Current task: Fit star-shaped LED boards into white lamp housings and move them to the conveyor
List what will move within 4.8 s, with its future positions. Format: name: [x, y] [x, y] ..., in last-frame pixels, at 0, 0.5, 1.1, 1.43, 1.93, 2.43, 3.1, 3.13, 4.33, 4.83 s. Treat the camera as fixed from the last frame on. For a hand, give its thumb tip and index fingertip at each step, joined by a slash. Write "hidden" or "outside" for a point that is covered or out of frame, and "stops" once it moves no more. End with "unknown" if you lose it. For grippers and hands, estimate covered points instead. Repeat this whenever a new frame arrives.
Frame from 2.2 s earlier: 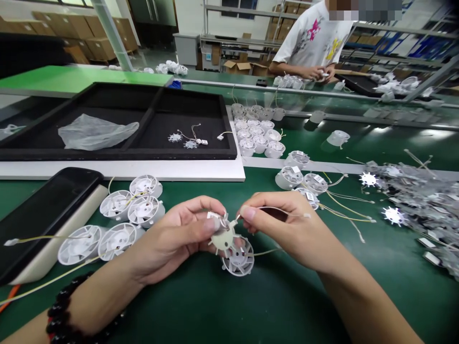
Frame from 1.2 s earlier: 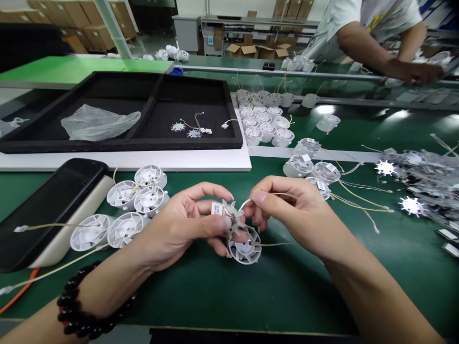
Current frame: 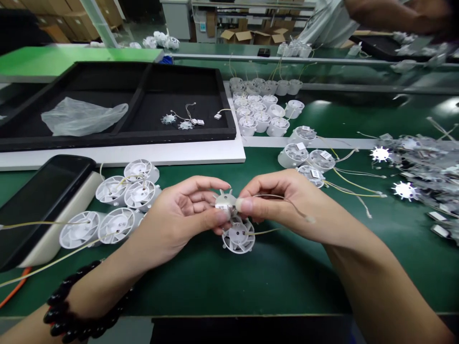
white round lamp housing: [239, 235] [239, 235] [239, 234] [239, 234] [240, 235] [239, 234] [257, 164] stops
star-shaped LED board: [227, 204] [238, 234] [237, 234] [236, 233] [237, 233] [239, 233] [259, 159] stops
white round lamp housing: hidden [155, 221] [155, 221] [155, 221] [155, 221] [155, 221] [180, 218] [192, 219] [231, 229] [236, 232]
star-shaped LED board: hidden hidden hidden hidden hidden hidden hidden hidden [411, 141] [420, 154]
left hand: [239, 213]/[232, 190] [251, 251]/[240, 218] [246, 247]/[248, 222] [244, 255]/[244, 215] [246, 252]/[246, 222] [244, 251]/[245, 226] [172, 256]/[189, 232] [180, 256]/[197, 233] [222, 232]/[248, 227] [241, 250]/[258, 231]
right hand: [224, 214]/[240, 219] [238, 226]/[266, 240] [237, 233]/[273, 242] [242, 229]/[268, 237] [259, 232]/[275, 251] [262, 230]/[270, 247] [254, 188]/[249, 186] [247, 196]/[243, 189] [410, 141]/[386, 138] outside

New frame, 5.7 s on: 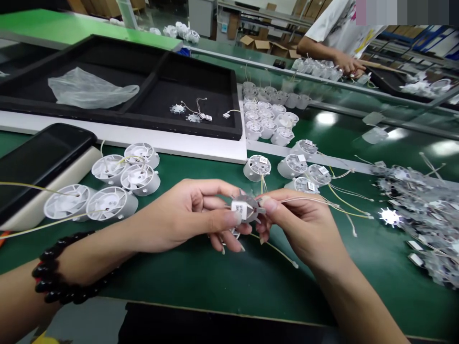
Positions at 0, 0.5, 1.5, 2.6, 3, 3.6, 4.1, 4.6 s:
white round lamp housing: [233, 232] [233, 232] [231, 230] [232, 222] [232, 219] [272, 191] [275, 188] [275, 188]
star-shaped LED board: [246, 208] [229, 216] [231, 228] [232, 221] [233, 217] [274, 187] stops
white round lamp housing: [140, 179] [140, 179] [140, 179] [140, 179] [140, 179] [140, 179] [140, 179] [222, 221]
white round lamp housing: [111, 204] [111, 204] [111, 204] [111, 204] [111, 204] [111, 204] [113, 200] [187, 236]
white round lamp housing: [110, 168] [110, 168] [110, 168] [110, 168] [110, 168] [110, 168] [110, 168] [199, 200]
white round lamp housing: [141, 156] [141, 156] [141, 156] [141, 156] [141, 156] [141, 156] [141, 156] [203, 172]
left hand: [246, 218]/[252, 215] [232, 229]/[245, 206] [228, 245]/[242, 216] [238, 236]/[241, 217] [233, 230]/[239, 226] [197, 261]/[205, 270] [136, 210]/[124, 157] [200, 249]/[222, 208]
right hand: [250, 200]/[249, 214] [230, 221]/[243, 224] [231, 228]/[255, 238] [251, 223]/[243, 234] [249, 217]/[251, 236] [289, 195]/[290, 200] [317, 190]/[312, 176] [241, 237]/[247, 210]

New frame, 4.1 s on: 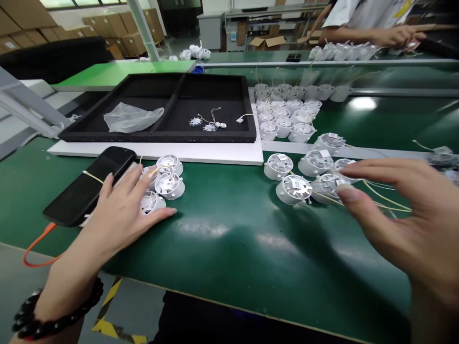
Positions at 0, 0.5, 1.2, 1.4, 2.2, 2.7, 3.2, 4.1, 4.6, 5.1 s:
white round lamp housing: [169, 185] [243, 222] [260, 231] [255, 233] [254, 238] [254, 232] stops
star-shaped LED board: hidden hidden hidden hidden outside [248, 205] [243, 185] [249, 198] [253, 232] [254, 233]
white round lamp housing: [151, 204] [210, 234] hidden hidden hidden [211, 238] [211, 238] [211, 238] hidden hidden
white round lamp housing: [148, 175] [220, 202] [225, 195] stops
white round lamp housing: [169, 165] [221, 176] stops
left hand: [168, 212]/[156, 168] [224, 249]/[241, 209] [265, 242]/[270, 231] [248, 234]/[276, 238] [251, 243]/[274, 239] [263, 230]/[258, 146] [257, 193]/[261, 174] unknown
right hand: [343, 186]/[335, 172] [260, 235]/[265, 209] [277, 205]/[264, 205] [378, 163]/[357, 160] outside [311, 129]/[290, 142] [291, 158]/[287, 146] [255, 206]/[256, 221] [255, 228]/[281, 247] [257, 233]/[287, 253]

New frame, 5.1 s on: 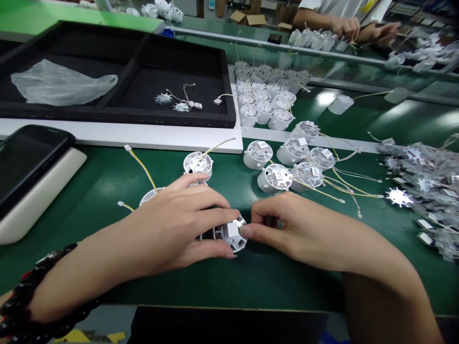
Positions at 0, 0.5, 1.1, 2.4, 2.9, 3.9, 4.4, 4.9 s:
white round lamp housing: [231, 233] [231, 234] [230, 233] [232, 223] [234, 212] [228, 218] [232, 219] [244, 171]
star-shaped LED board: [232, 230] [231, 231] [231, 231] [230, 223] [233, 217] [228, 220] [233, 218] [246, 166]
left hand: [242, 247]/[235, 225] [243, 249]/[230, 225] [244, 249]/[237, 225] [234, 233]/[239, 212] [227, 220]/[240, 202] [228, 226]/[243, 204] [238, 230]/[245, 217] [198, 243]/[212, 227]
right hand: [234, 230]/[265, 246] [234, 229]/[268, 245] [242, 230]/[251, 237] [255, 219]/[251, 235] [255, 202]/[250, 217] [251, 205]/[254, 224] [255, 211]/[259, 227] [239, 193]/[245, 206]

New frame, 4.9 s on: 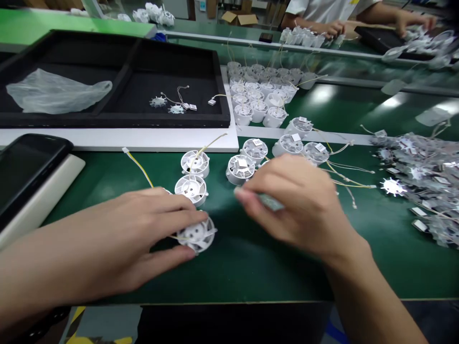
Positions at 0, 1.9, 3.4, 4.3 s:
star-shaped LED board: hidden hidden [251, 248] [243, 263]
right hand: [235, 189]/[241, 202] [411, 211]/[407, 200] [276, 233]/[264, 236] [250, 259]/[257, 273]

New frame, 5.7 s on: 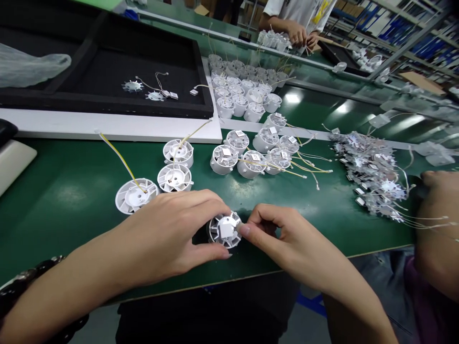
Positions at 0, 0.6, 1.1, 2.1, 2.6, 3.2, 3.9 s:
white round lamp housing: [225, 230] [228, 229] [237, 225] [283, 190] stops
star-shaped LED board: [227, 228] [228, 228] [238, 223] [288, 187] stops
white round lamp housing: [175, 179] [175, 179] [175, 179] [220, 219] [226, 231] [214, 227] [218, 231]
left hand: [222, 244]/[228, 220] [237, 237]/[238, 217] [237, 241]/[230, 226] [193, 195]/[202, 198] [206, 237]/[235, 236] [228, 244]/[232, 222] [266, 276]/[275, 244]
right hand: [234, 225]/[255, 245] [243, 228]/[235, 235] [267, 222]/[256, 234] [237, 223]/[215, 221] [235, 245]/[222, 253] [245, 242]/[235, 241] [382, 206]/[372, 197]

